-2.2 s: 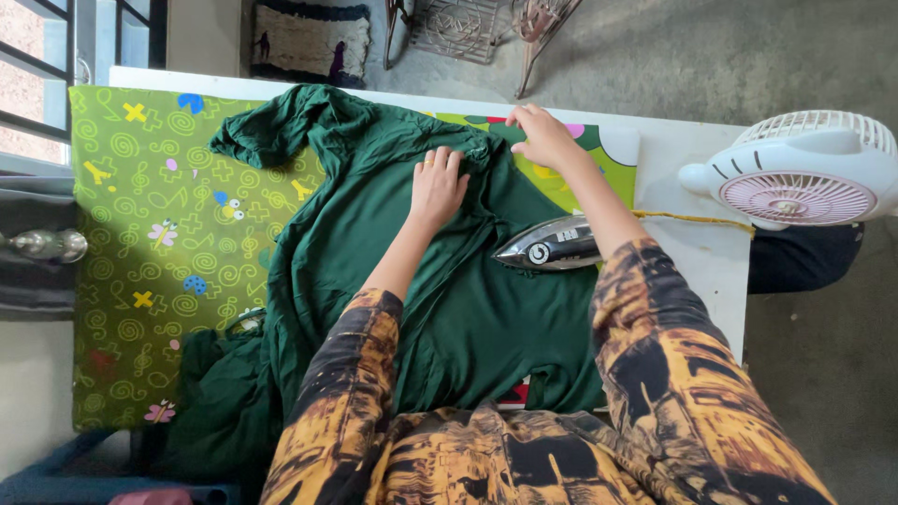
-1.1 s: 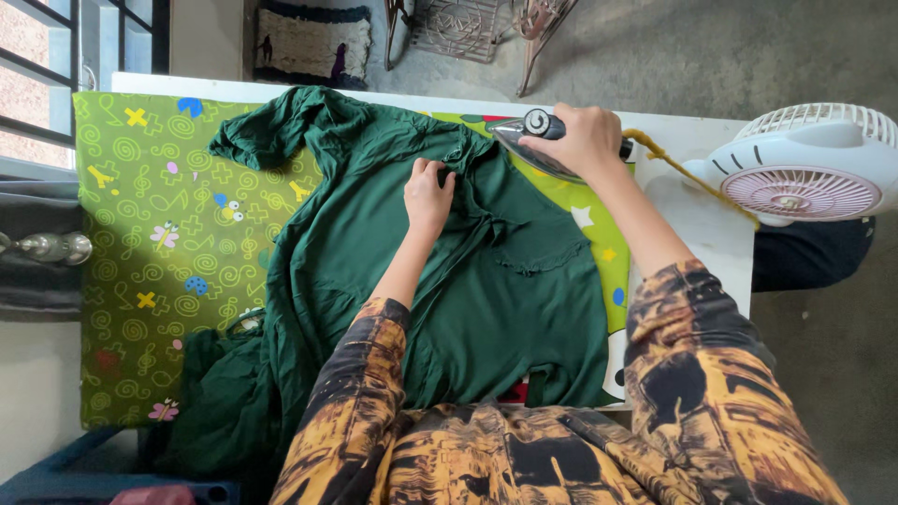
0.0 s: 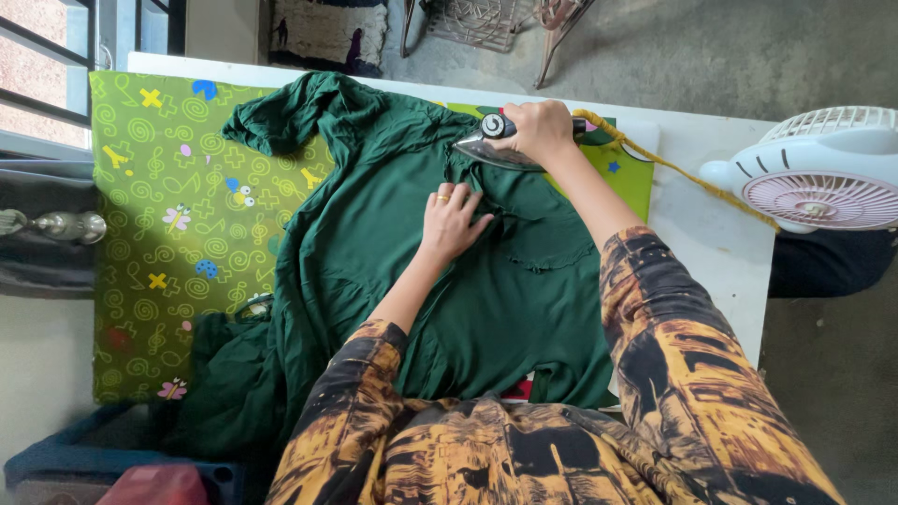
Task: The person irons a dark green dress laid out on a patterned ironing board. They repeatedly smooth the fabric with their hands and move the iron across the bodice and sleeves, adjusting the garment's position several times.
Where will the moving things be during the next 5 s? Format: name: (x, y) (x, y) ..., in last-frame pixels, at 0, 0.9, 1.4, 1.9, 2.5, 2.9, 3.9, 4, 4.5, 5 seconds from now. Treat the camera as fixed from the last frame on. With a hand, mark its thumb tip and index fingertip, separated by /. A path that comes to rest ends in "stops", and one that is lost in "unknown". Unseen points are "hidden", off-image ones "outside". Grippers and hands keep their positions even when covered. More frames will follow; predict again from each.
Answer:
black and silver clothes iron: (511, 143) (527, 141) (498, 149) (499, 145) (487, 153) (511, 170) (497, 154) (510, 144) (492, 145) (519, 166)
left hand: (481, 212)/(474, 193) (460, 250)/(471, 221) (459, 254)/(472, 229) (462, 260)/(472, 236) (478, 271)/(476, 232) (482, 272)/(476, 235) (486, 275)/(482, 237) (486, 274)/(482, 237) (490, 275)/(484, 239) (479, 285)/(477, 253)
right hand: (486, 144)/(513, 121) (504, 150)/(525, 123) (474, 155)/(499, 136) (475, 148)/(503, 131) (464, 154)/(489, 138) (491, 186)/(513, 159) (474, 163)/(500, 142) (485, 150)/(513, 130) (468, 149)/(496, 130) (507, 193)/(521, 163)

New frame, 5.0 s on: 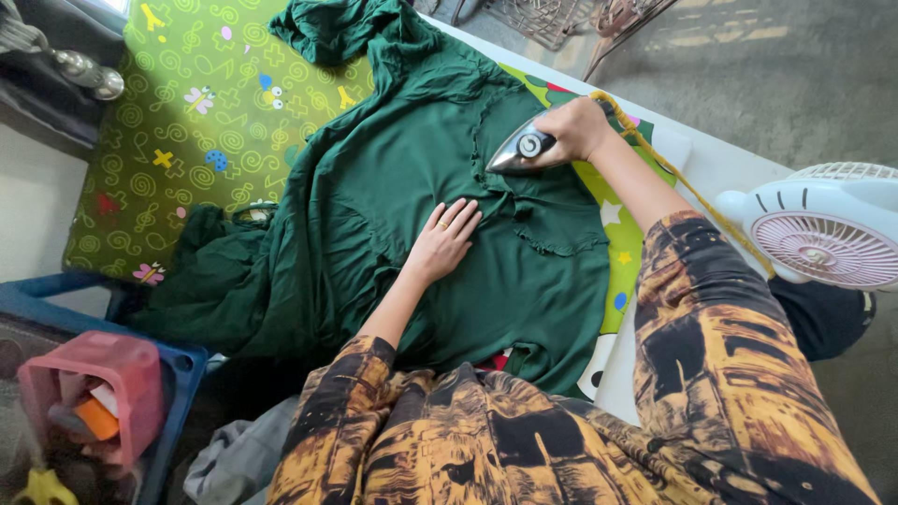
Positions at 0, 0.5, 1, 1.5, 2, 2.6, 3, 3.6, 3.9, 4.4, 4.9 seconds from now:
black and silver clothes iron: (542, 143) (518, 158) (507, 147) (524, 107) (554, 100) (578, 235) (684, 277) (717, 328) (701, 317) (685, 318) (685, 318)
left hand: (470, 246)/(478, 213) (461, 244)/(478, 223) (422, 215)/(413, 189) (385, 195)/(368, 156) (382, 195)/(364, 155) (384, 186)/(367, 146) (409, 202)/(392, 166) (474, 280)/(464, 248) (483, 288)/(479, 256) (413, 233)/(376, 205) (261, 194)/(254, 177)
right hand: (525, 161)/(547, 136) (492, 178)/(514, 154) (479, 159)/(503, 137) (494, 104)/(527, 96) (535, 79)/(567, 82) (553, 222)/(583, 217) (694, 249)/(694, 263) (704, 318)/(692, 318) (678, 306)/(682, 305) (563, 290)/(602, 280) (553, 208)/(578, 190)

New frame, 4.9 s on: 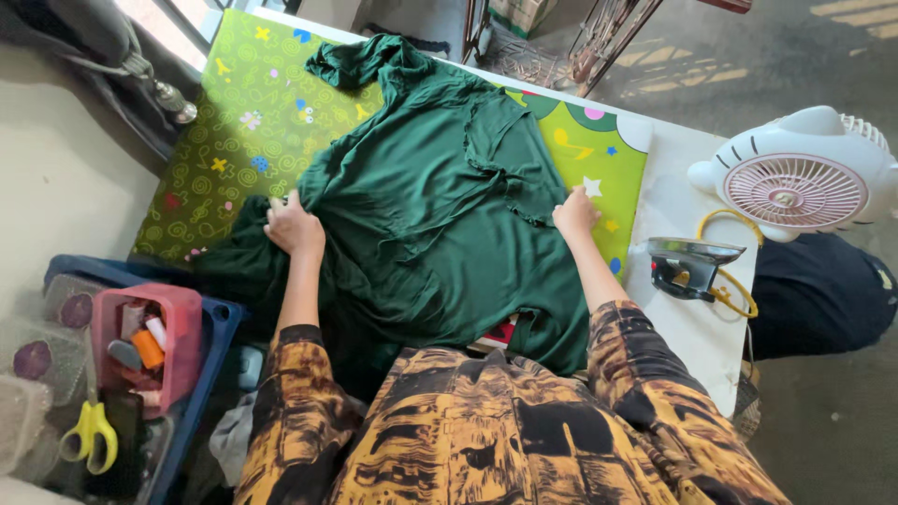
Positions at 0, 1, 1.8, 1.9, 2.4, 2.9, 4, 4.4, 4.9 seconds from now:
dark green dress: (418, 224) (449, 239) (435, 264) (437, 260) (436, 261) (426, 265) (434, 260) (441, 274) (445, 270)
left hand: (301, 208)/(296, 195) (440, 212)/(440, 187) (449, 156)/(431, 150) (454, 162)/(442, 147) (382, 124)/(375, 102) (370, 173)/(370, 162) (346, 72)/(343, 71) (429, 111)/(422, 101) (461, 100)/(455, 85)
right hand: (556, 204)/(577, 185) (540, 198)/(553, 184) (574, 279)/(580, 261) (576, 285)/(580, 267) (599, 272)/(602, 262) (581, 267)/(592, 258) (551, 297)/(554, 295) (565, 285)/(576, 281) (579, 284)/(587, 285)

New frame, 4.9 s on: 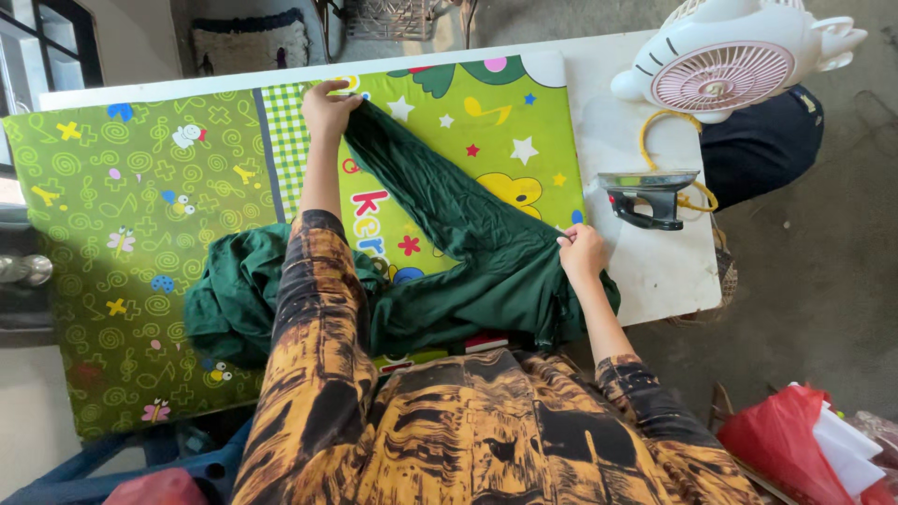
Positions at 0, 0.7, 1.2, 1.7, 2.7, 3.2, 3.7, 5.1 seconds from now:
black and silver clothes iron: (647, 196) (647, 196) (647, 196) (647, 196) (647, 196) (638, 123) (487, 201) (505, 220)
left hand: (360, 102)/(345, 87) (352, 139)/(346, 124) (333, 134)/(336, 120) (361, 123)/(356, 103) (383, 169)/(335, 159) (475, 244)/(453, 241) (479, 252)/(466, 253) (376, 122)/(353, 139)
right hand: (560, 238)/(568, 236) (469, 234)/(466, 192) (466, 233)/(463, 193) (466, 235)/(463, 194) (615, 230)/(645, 234) (629, 142)/(643, 133) (474, 201)/(493, 184) (495, 218)/(513, 203)

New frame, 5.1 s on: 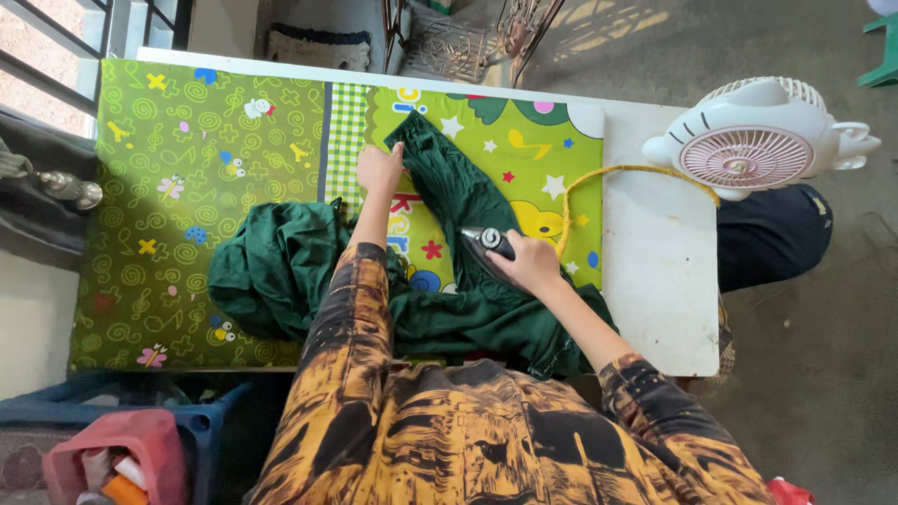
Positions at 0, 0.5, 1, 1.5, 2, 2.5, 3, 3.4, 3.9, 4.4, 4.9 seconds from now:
black and silver clothes iron: (498, 257) (492, 217) (492, 212) (471, 156) (446, 120) (450, 130) (475, 167) (471, 212) (437, 172) (432, 156) (508, 129)
dark green dress: (424, 306) (422, 288) (427, 286) (422, 274) (423, 279) (426, 287) (434, 301) (426, 299) (426, 296) (423, 291) (414, 280)
left hand: (402, 145)/(378, 155) (395, 113)/(382, 115) (417, 97)/(406, 91) (413, 93)/(398, 89) (395, 118)/(381, 104) (434, 185)/(411, 177) (434, 208)/(420, 210) (416, 216)/(411, 220) (407, 196)/(401, 201) (385, 117)/(381, 112) (384, 103)/(381, 102)
right hand: (489, 253)/(509, 244) (488, 215)/(511, 213) (487, 208)/(510, 213) (465, 154)/(489, 157) (440, 113)/(463, 114) (437, 115)/(461, 115) (466, 152)/(491, 151) (463, 203)/(487, 196) (425, 161)/(449, 159) (420, 142)/(445, 144) (497, 110)/(523, 111)

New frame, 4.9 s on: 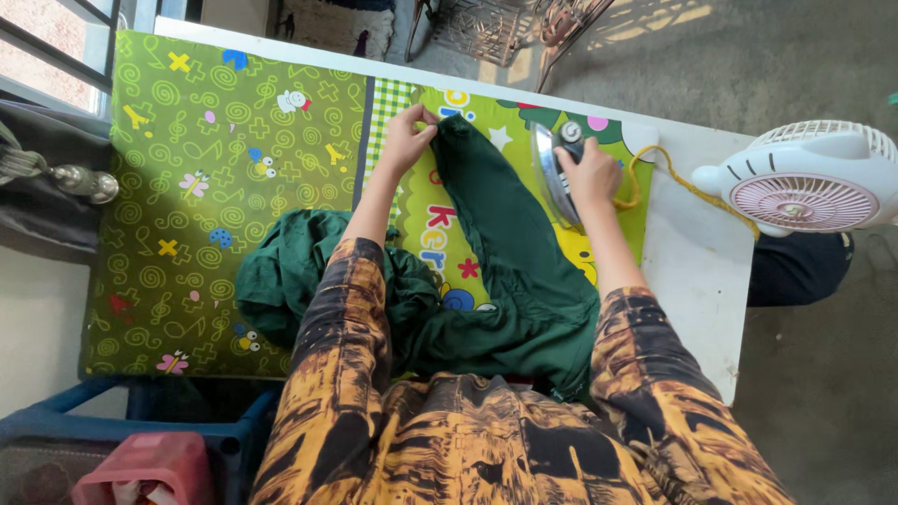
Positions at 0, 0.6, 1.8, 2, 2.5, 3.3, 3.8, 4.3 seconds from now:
black and silver clothes iron: (564, 168) (592, 179) (592, 179) (592, 179) (592, 179) (592, 179) (591, 177) (506, 264)
dark green dress: (449, 323) (443, 329) (451, 342) (450, 345) (451, 339) (455, 335) (449, 331) (449, 340)
left hand: (434, 126)/(430, 124) (467, 131)/(463, 122) (412, 134)/(410, 121) (408, 154)/(401, 136) (450, 135)/(434, 129) (445, 141)/(445, 119) (421, 145)/(419, 128) (410, 141)/(406, 136)
right hand: (556, 150)/(585, 154) (489, 128)/(490, 115) (503, 363)/(495, 358) (504, 357)/(485, 351) (555, 303)/(573, 301) (603, 246)/(620, 235) (581, 147)/(606, 154) (497, 254)/(524, 257)

